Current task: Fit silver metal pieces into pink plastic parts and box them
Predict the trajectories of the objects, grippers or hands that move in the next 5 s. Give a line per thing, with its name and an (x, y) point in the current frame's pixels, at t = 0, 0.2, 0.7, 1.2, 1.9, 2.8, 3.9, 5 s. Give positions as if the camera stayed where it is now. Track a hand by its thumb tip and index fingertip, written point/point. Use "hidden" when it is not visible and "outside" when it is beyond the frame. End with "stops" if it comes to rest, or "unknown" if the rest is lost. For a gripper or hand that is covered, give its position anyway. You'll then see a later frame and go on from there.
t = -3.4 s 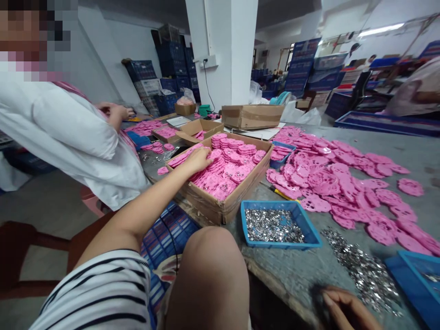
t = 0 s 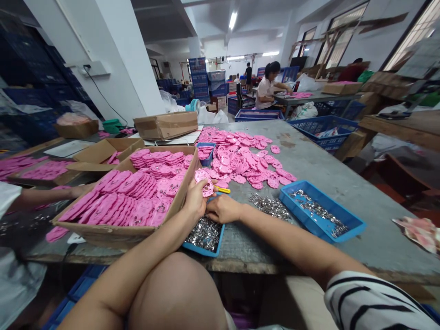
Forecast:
pink plastic part: (204, 182) (203, 180) (201, 178) (199, 176) (199, 177) (218, 192) (218, 189) (221, 188)
left hand: (212, 180)/(208, 175) (210, 178)/(206, 173) (207, 175)/(203, 171) (205, 173)/(202, 167) (206, 175)/(202, 169) (230, 198)/(225, 192) (232, 199)/(226, 192) (231, 202)/(227, 179)
right hand: (207, 215)/(209, 216) (203, 212)/(206, 212) (207, 199)/(209, 200) (206, 201)/(208, 201) (209, 204)/(204, 201) (229, 198)/(223, 192) (224, 194)/(230, 198) (229, 189)/(230, 194)

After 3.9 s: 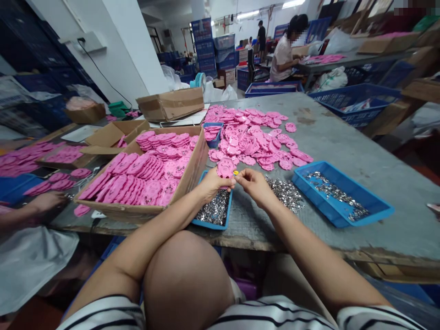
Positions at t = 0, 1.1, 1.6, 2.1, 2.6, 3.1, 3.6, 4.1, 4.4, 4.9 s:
pink plastic part: (225, 171) (229, 169) (229, 167) (229, 168) (229, 168) (229, 168) (226, 169) (218, 164) stops
small blue tray of silver pieces: (214, 204) (214, 204) (214, 204) (214, 204) (214, 204) (214, 204) (214, 204) (214, 205) (232, 201) (233, 201)
left hand: (241, 181)/(235, 174) (240, 184)/(235, 160) (237, 176)/(236, 154) (237, 178)/(235, 152) (238, 178)/(236, 151) (237, 175)/(235, 152) (234, 178)/(231, 155) (226, 169)/(222, 156) (224, 166)/(220, 155) (225, 172)/(225, 157)
right hand: (232, 176)/(238, 181) (237, 171)/(239, 176) (243, 168)/(246, 174) (241, 169)/(244, 175) (241, 169)/(244, 176) (241, 170)/(245, 171) (243, 171)/(244, 175) (225, 200)/(227, 200) (247, 191)/(240, 193) (235, 198)/(233, 200)

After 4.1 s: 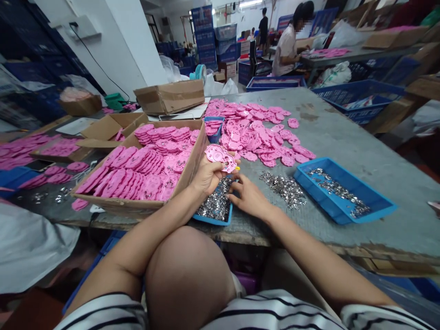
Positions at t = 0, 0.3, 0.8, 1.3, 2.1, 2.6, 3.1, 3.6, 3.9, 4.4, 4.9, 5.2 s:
pink plastic part: (221, 159) (218, 158) (222, 159) (221, 159) (227, 168) (226, 168) (224, 165) (224, 163) (223, 161) (227, 168) (230, 169) (231, 169)
small blue tray of silver pieces: (216, 201) (234, 196) stops
small silver metal piece: hidden hidden hidden (234, 188) (237, 172) (235, 172) (234, 169) hidden hidden hidden hidden hidden
left hand: (229, 164)/(225, 151) (227, 161)/(222, 150) (228, 167)/(228, 152) (228, 167)/(227, 151) (241, 176)/(236, 167) (239, 175)/(236, 167) (239, 173)/(235, 167) (240, 171)/(232, 165) (237, 171)/(231, 165) (239, 161)/(236, 161) (223, 147)/(246, 157) (223, 147)/(248, 158)
right hand: (227, 195)/(229, 196) (249, 187)/(241, 189) (237, 194)/(234, 196) (239, 192)/(234, 194) (237, 171)/(238, 173) (237, 174)/(233, 172) (240, 172)/(230, 169) (240, 171)/(235, 173) (240, 169)/(236, 171) (241, 165)/(243, 170) (235, 171)/(238, 179) (234, 173)/(240, 179)

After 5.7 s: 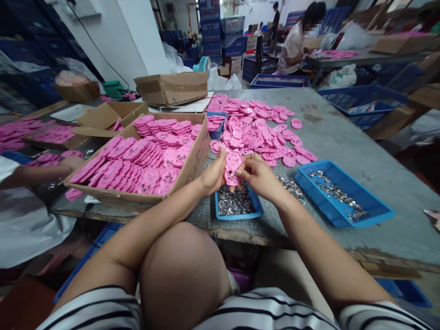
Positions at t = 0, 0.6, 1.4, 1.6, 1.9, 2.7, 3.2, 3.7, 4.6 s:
small silver metal piece: hidden hidden hidden hidden hidden (278, 175) (274, 171) (256, 169) (247, 164)
left hand: (227, 144)/(252, 160) (232, 146)/(254, 162) (241, 178)/(241, 163) (242, 177)/(241, 166) (245, 176)/(241, 166) (244, 177)/(243, 168) (244, 177)/(243, 168) (249, 179)/(243, 169) (240, 161)/(243, 158)
right hand: (236, 171)/(241, 177) (236, 172)/(240, 177) (281, 163)/(282, 163) (282, 184)/(278, 184) (281, 179)/(278, 181) (275, 174)/(281, 176) (273, 170)/(274, 175) (256, 170)/(261, 175) (244, 163)/(248, 169)

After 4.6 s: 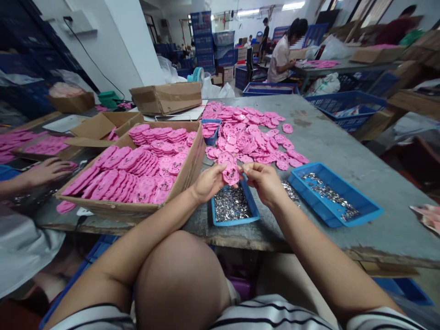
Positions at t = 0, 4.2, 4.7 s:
left hand: (234, 166)/(237, 163) (236, 176)/(237, 165) (236, 176)/(236, 166)

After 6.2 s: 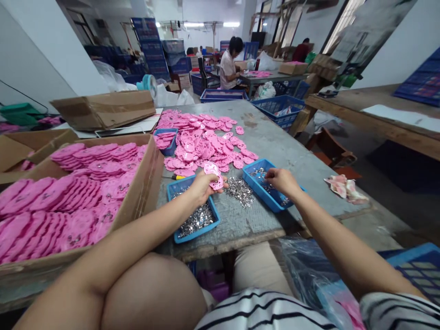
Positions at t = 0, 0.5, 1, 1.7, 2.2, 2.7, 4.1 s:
pink plastic part: (213, 175) (216, 181) (215, 183) (213, 181) (211, 180) (211, 179) (220, 183)
small silver metal piece: (265, 178) (232, 181) (229, 182) (225, 184) (222, 181) hidden hidden
left hand: (221, 179)/(220, 168) (230, 188)/(223, 178) (233, 187)/(220, 178) (231, 186)/(219, 178) (228, 185)/(219, 177) (228, 185)/(217, 176) (220, 180)/(226, 167)
right hand: (264, 180)/(263, 180) (232, 184)/(235, 181) (231, 184)/(228, 187) (228, 185)/(221, 185) (227, 186)/(219, 181) (227, 187)/(219, 181) (227, 179)/(229, 186)

